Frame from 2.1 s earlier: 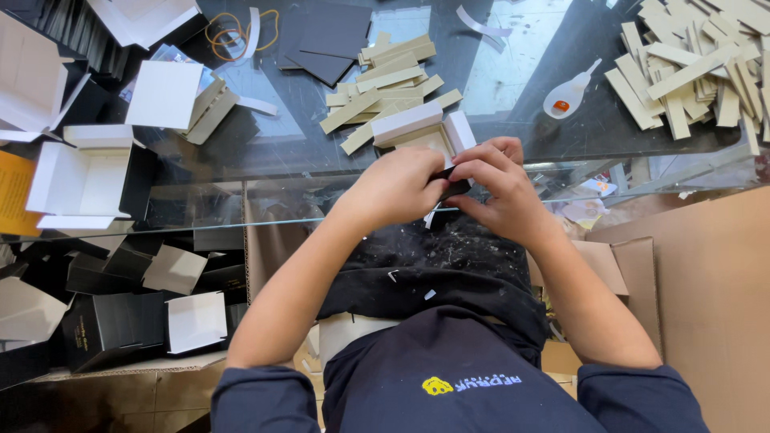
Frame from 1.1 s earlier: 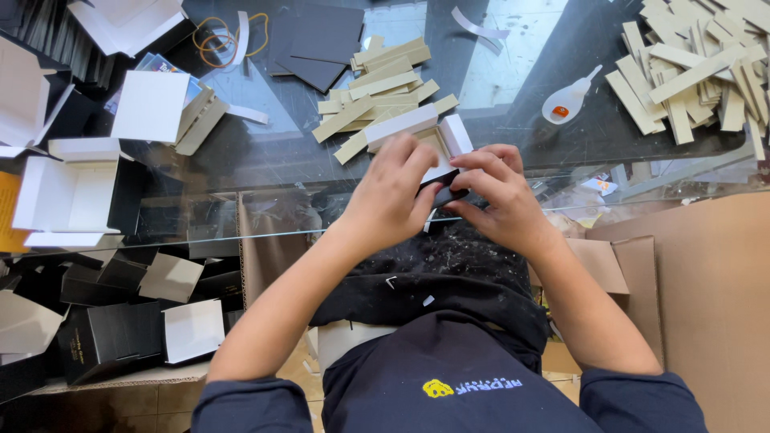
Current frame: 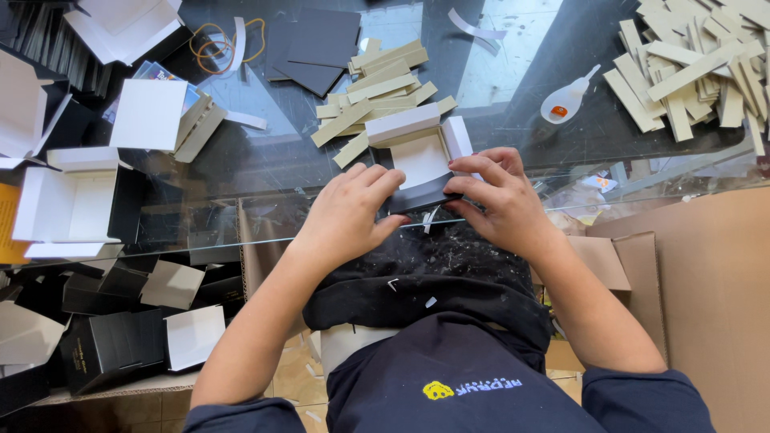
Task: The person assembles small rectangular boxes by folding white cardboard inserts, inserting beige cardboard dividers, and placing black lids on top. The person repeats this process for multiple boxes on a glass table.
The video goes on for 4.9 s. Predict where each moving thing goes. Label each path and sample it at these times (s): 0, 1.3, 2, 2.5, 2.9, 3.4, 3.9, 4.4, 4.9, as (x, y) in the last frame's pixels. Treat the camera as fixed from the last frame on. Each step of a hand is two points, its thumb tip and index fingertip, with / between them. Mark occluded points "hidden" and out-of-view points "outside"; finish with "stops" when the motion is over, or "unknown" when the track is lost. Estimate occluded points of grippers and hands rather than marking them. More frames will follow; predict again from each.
small black box with white flaps: (419, 159) (415, 163) (434, 182) (433, 181) (437, 185) (453, 189) (431, 183) (426, 181) (422, 180)
left hand: (399, 222)/(399, 186) (400, 218)/(403, 215) (415, 236)/(418, 225) (424, 227)/(415, 228) (408, 228)/(412, 233) (416, 227)/(421, 219) (405, 228)/(409, 226) (406, 211)/(412, 197) (406, 213)/(413, 213)
right hand: (446, 198)/(445, 189) (453, 200)/(454, 195) (476, 200)/(468, 198) (466, 203)/(463, 202) (473, 214)/(468, 213) (451, 241)/(447, 191) (470, 220)/(455, 205) (451, 193)/(440, 168) (417, 226)/(419, 196)

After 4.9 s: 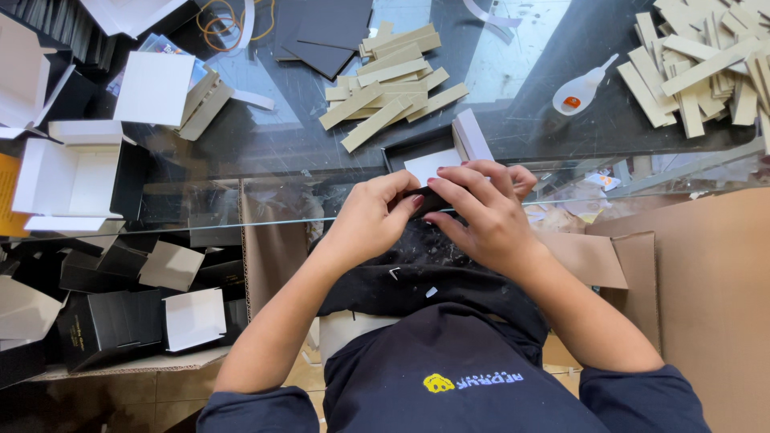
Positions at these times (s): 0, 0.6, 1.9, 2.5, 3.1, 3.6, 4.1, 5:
small black box with white flaps: (433, 166) (431, 166) (436, 160) (433, 162) (442, 183) (437, 180) (436, 179) (440, 173)
left hand: (415, 199)/(422, 200) (417, 205)/(408, 210) (453, 185)/(452, 165) (406, 209)/(413, 203) (431, 226)/(412, 219) (431, 221)/(411, 219) (420, 205)/(424, 190) (417, 219)/(424, 217)
right hand: (427, 212)/(430, 182) (421, 215)/(422, 184) (460, 199)/(467, 181) (462, 197)/(469, 191) (456, 250)/(478, 205) (465, 208)/(469, 199) (456, 188)/(474, 194) (461, 209)/(461, 206)

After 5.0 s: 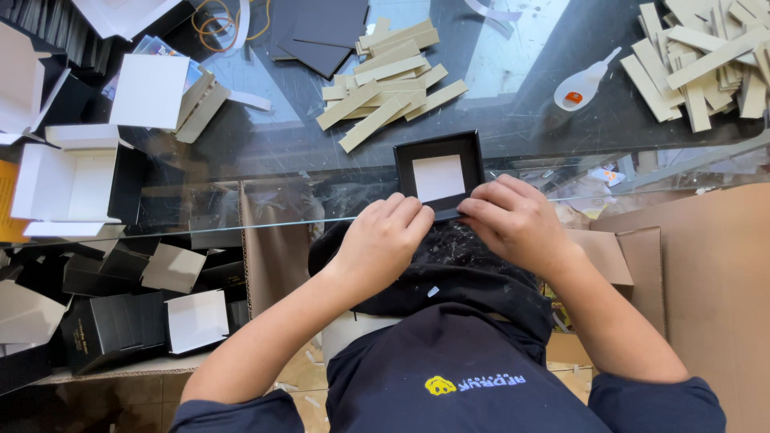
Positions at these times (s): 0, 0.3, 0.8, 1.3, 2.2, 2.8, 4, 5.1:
small white glue bottle: (580, 88) (580, 88) (580, 88) (583, 86) (464, 159) (504, 166) (561, 87) (561, 87)
black square card: (331, 20) (331, 20) (331, 20) (331, 20) (331, 20) (331, 20) (331, 20) outside
left hand: (416, 221)/(423, 218) (407, 215)/(417, 212) (441, 232)/(426, 195) (449, 233)/(405, 194) (450, 238)/(409, 184) (450, 237)/(408, 186) (447, 239)/(408, 189) (445, 235)/(409, 180)
right hand: (461, 211)/(460, 207) (458, 203)/(460, 202) (448, 203)/(450, 187) (567, 98)/(578, 90) (480, 151)/(463, 146) (528, 158)/(508, 159) (507, 104)/(508, 114) (443, 3)/outside

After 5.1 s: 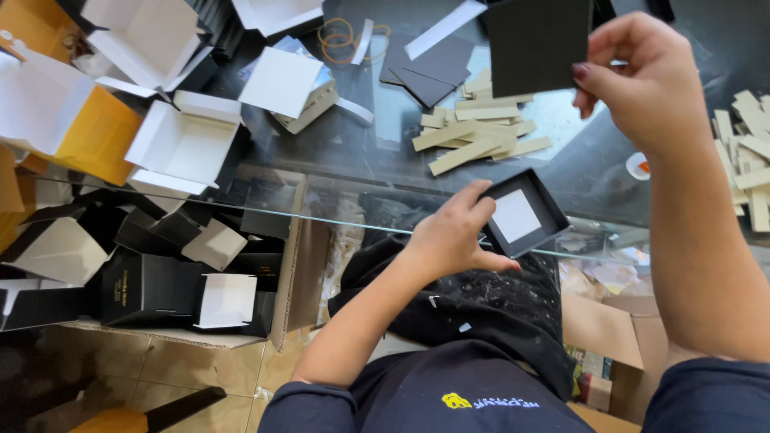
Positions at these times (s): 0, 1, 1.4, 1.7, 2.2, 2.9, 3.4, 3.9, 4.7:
small black box with white flaps: (521, 214) (516, 220) (509, 230) (510, 229) (512, 225) (507, 231) (511, 224) (518, 216) (509, 215)
black square card: (539, 43) (388, 122) (362, 124) (349, 119) (355, 116) (352, 120) (357, 110) (541, 148) (573, 201)
right hand: (572, 70)/(592, 55) (423, 109)/(409, 98) (371, 129)/(365, 124) (366, 135)/(370, 133) (368, 126)/(367, 124) (347, 103)/(346, 106) (377, 105)/(373, 109) (551, 138)/(553, 141) (601, 188)/(603, 181)

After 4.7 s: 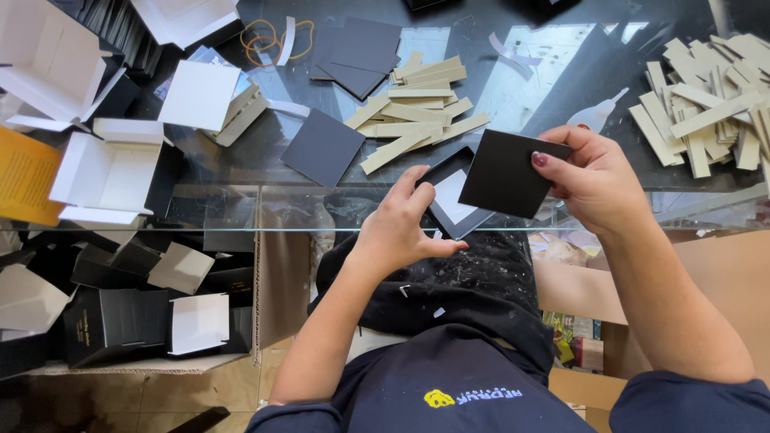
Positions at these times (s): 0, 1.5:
black square card: (513, 173) (466, 193)
right hand: (537, 157)/(539, 149) (482, 181)/(474, 148)

